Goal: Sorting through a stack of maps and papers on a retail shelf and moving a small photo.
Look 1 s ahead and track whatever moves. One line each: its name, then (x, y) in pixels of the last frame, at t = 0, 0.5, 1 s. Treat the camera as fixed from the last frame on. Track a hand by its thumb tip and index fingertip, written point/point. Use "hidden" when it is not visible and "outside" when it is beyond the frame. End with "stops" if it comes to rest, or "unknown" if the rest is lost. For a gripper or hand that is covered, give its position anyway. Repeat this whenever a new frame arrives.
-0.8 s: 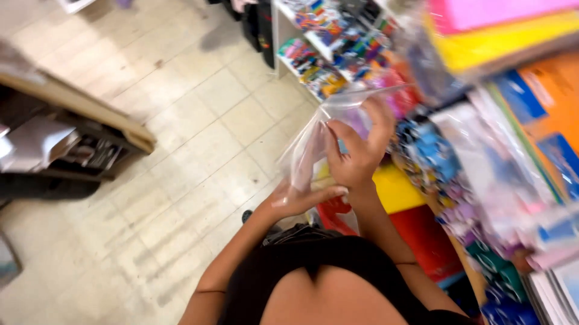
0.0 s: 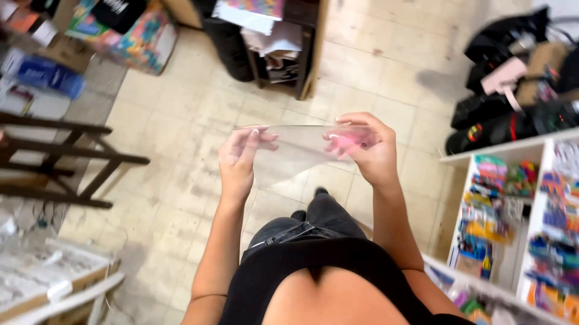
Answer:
clear plastic sleeve: (303, 152) (236, 64) outside
left hand: (254, 130)/(264, 127) (211, 65)/(218, 61) (81, 16)/(76, 5)
right hand: (329, 140)/(336, 122) (250, 37)/(239, 24) outside

